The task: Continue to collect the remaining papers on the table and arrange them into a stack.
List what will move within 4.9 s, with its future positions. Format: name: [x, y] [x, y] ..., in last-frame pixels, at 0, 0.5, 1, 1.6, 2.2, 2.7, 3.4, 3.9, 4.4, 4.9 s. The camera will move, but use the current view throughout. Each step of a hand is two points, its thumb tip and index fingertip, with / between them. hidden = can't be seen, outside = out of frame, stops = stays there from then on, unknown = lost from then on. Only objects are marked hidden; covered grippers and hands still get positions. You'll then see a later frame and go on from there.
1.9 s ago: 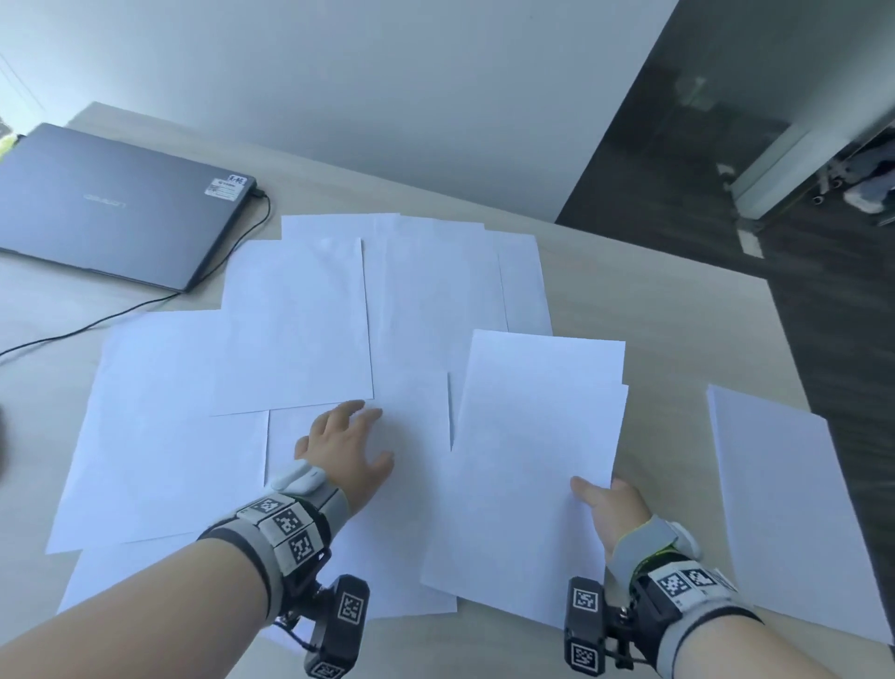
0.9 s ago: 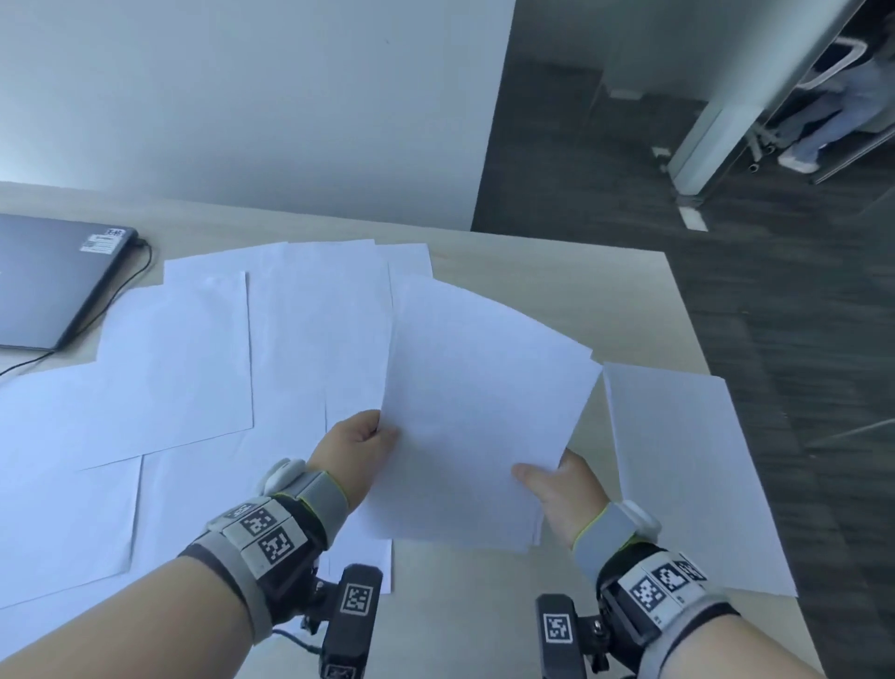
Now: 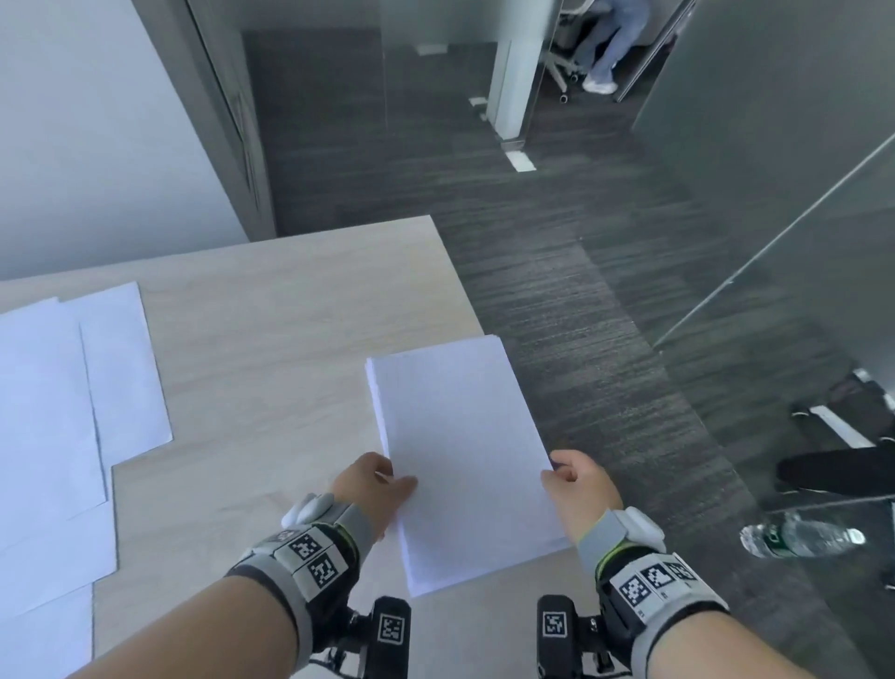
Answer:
bunch of white paper sheets: [464, 456] [445, 430] stops
bunch of white paper sheets: [56, 406] [56, 406] [56, 406] [56, 406] [71, 413] [94, 408] [158, 439] [164, 448] [179, 475] [117, 583]
left hand: [408, 478]/[396, 477] [368, 478]/[361, 460] [41, 576]/[50, 561] outside outside outside outside outside outside [12, 519]/[10, 505]
right hand: [548, 473]/[545, 456] [522, 449]/[515, 432] [262, 498]/[252, 499] [118, 444]/[148, 415] [67, 413]/[118, 429] [107, 433]/[108, 433] [160, 507]/[160, 515] [162, 530]/[159, 542] [205, 535]/[182, 536] [150, 593]/[139, 589]

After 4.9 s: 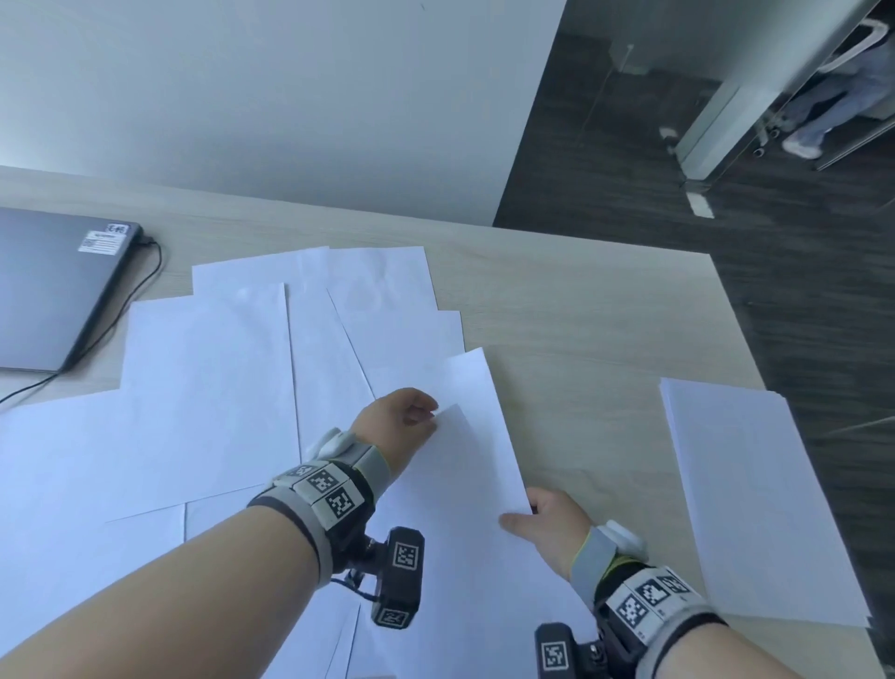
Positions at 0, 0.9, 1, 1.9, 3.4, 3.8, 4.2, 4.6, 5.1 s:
bunch of white paper sheets: [454, 497] [377, 469] [368, 467] [317, 452] [400, 419] [519, 411] [680, 428] [695, 473] [635, 528]
left hand: [430, 421]/[436, 411] [267, 467]/[214, 414] [282, 471]/[239, 413] [235, 473]/[188, 442] [253, 482]/[220, 429] [422, 472]/[394, 439] [431, 466]/[434, 471] [469, 418]/[464, 417] [549, 475]/[549, 474]
right hand: [500, 519]/[495, 513] [430, 451]/[427, 459] [413, 444]/[432, 471] [385, 439]/[410, 447] [451, 435]/[466, 440] [561, 454]/[558, 450] [693, 475]/[699, 474] [721, 501]/[724, 503] [693, 515]/[694, 531]

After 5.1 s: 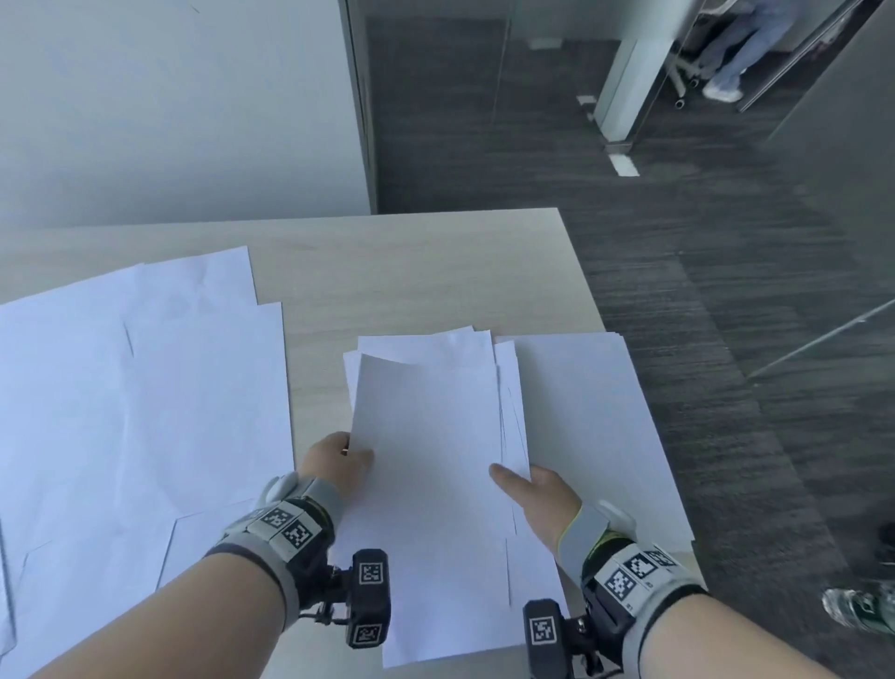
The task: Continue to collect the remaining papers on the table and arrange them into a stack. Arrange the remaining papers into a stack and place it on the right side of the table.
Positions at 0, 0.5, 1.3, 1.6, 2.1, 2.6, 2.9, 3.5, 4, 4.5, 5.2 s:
bunch of white paper sheets: [441, 490] [425, 441] [384, 376] [389, 368] [394, 382] [390, 385] [392, 377] [394, 388] [401, 384] [503, 427] [575, 445]
left hand: [360, 452]/[364, 451] [362, 427]/[330, 404] [315, 406]/[314, 368] [316, 395]/[306, 342] [303, 370]/[303, 334] [236, 280]/[299, 318] [214, 267]/[278, 299] [263, 294]/[290, 302] [333, 392]/[335, 374] [429, 431]/[443, 399] [530, 442]/[514, 416]
right hand: [496, 466]/[498, 483] [488, 461]/[481, 452] [428, 415]/[426, 401] [423, 398]/[427, 377] [433, 384]/[436, 364] [504, 306]/[476, 354] [501, 308]/[478, 329] [498, 336]/[458, 335] [455, 365]/[460, 347] [592, 448]/[575, 426] [663, 462]/[672, 431]

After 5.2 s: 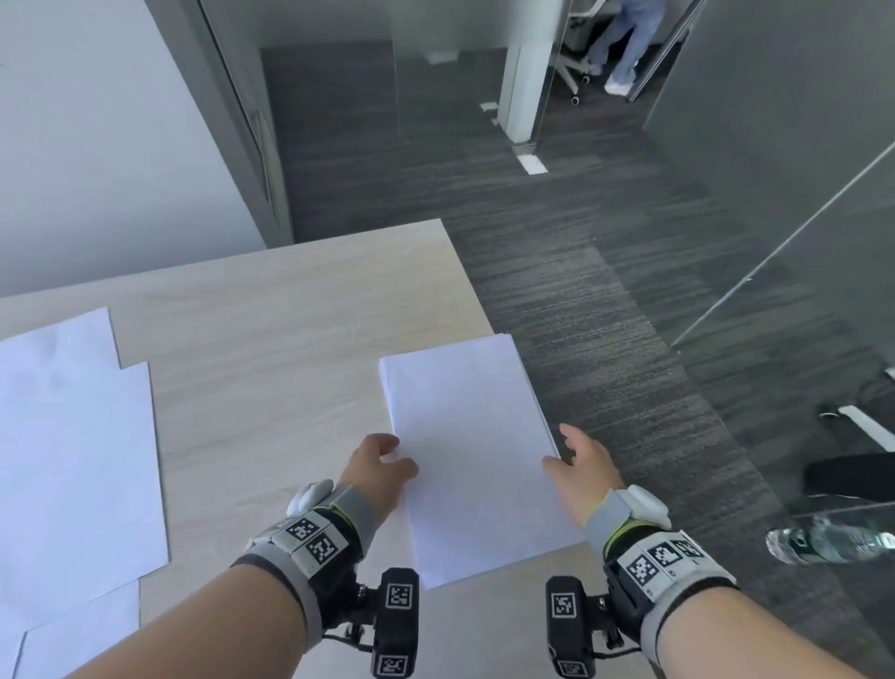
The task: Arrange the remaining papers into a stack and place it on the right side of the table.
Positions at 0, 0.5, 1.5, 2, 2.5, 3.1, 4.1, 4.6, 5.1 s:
bunch of white paper sheets: [473, 455] [362, 446] stops
stack of white paper sheets: hidden hidden outside outside outside outside [11, 545] [18, 556] [37, 551]
left hand: [412, 465]/[400, 439] [365, 483]/[368, 462] outside outside outside outside outside outside outside
right hand: [548, 457]/[558, 424] [514, 447]/[514, 417] [87, 559]/[154, 477] [134, 545]/[199, 478] [149, 522]/[149, 525] [62, 604]/[39, 617] [58, 533]/[72, 537] [64, 545]/[82, 544] [119, 526]/[128, 540]

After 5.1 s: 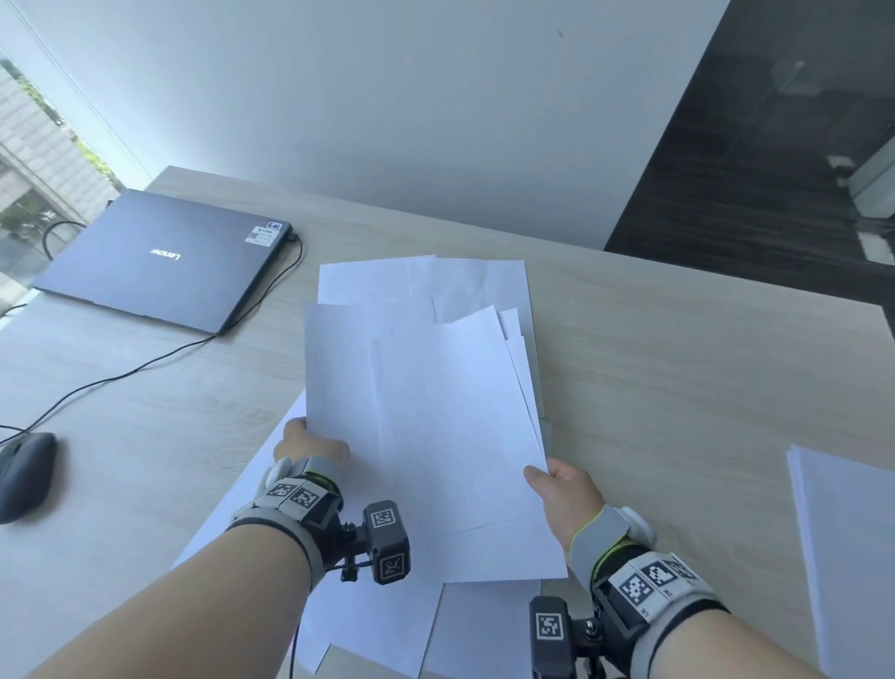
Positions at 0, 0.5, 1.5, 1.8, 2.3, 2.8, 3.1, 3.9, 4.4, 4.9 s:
stack of white paper sheets: [434, 441] [451, 455] [490, 395] [487, 386] [531, 497] [462, 515] [452, 509] [461, 506] [485, 518] [478, 523]
left hand: [332, 450]/[311, 427] [402, 470]/[404, 468] [415, 456]/[424, 431] [418, 448]/[419, 406] [329, 471]/[267, 441] [353, 504]/[318, 477] [390, 505]/[362, 484] [392, 497]/[364, 480] [425, 510]/[410, 487] [397, 508]/[356, 467]
right hand: [528, 471]/[546, 493] [518, 480]/[512, 491] [545, 469]/[542, 454] [542, 452]/[549, 459] [580, 514]/[576, 502] [538, 533]/[553, 541] [526, 533]/[537, 537] [528, 526]/[519, 518] [518, 518]/[533, 523] [564, 538]/[583, 552]

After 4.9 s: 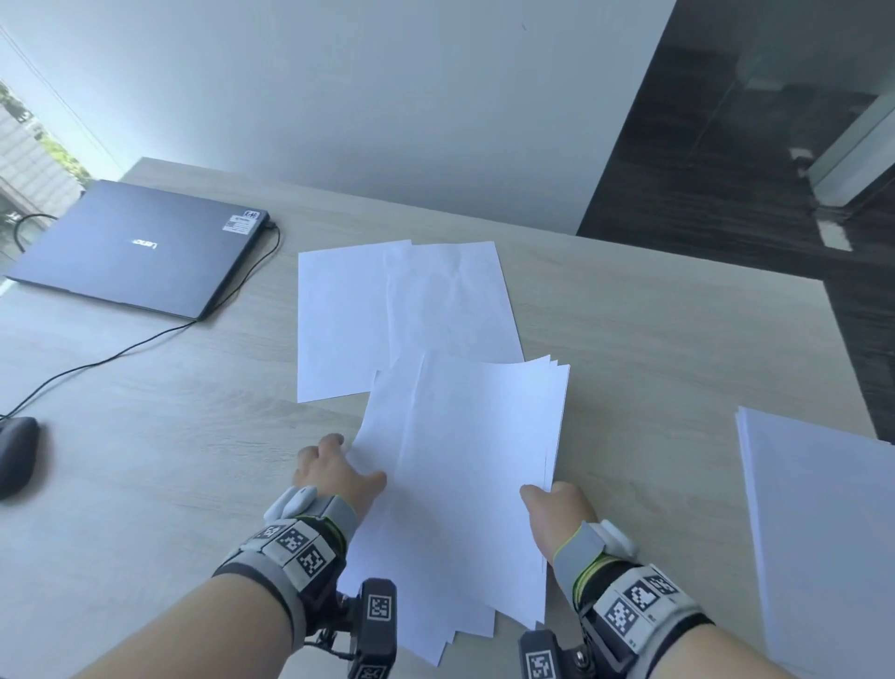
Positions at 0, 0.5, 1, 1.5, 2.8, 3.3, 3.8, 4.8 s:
stack of white paper sheets: [454, 490] [465, 487] [447, 513] [409, 519] [254, 452] [254, 456] [251, 453] [344, 375]
creased white paper sheet: [450, 308] [450, 308] [450, 308] [451, 334] [408, 296] [339, 341] [285, 396] hidden
white paper sheet: [347, 321] [347, 321] [347, 321] [347, 321] [331, 309] [285, 369] hidden hidden
left hand: [376, 476]/[336, 440] [405, 466]/[387, 476] [392, 475]/[382, 467] [344, 501]/[348, 476] [197, 476]/[197, 460] [165, 432]/[186, 461] [193, 441]/[202, 454] [282, 389]/[283, 373]
right hand: [533, 497]/[549, 507] [525, 507]/[542, 510] [506, 516]/[508, 522] [512, 417]/[509, 402] [349, 378]/[385, 332] [314, 421]/[333, 390] [295, 446]/[324, 401] [390, 401]/[435, 363]

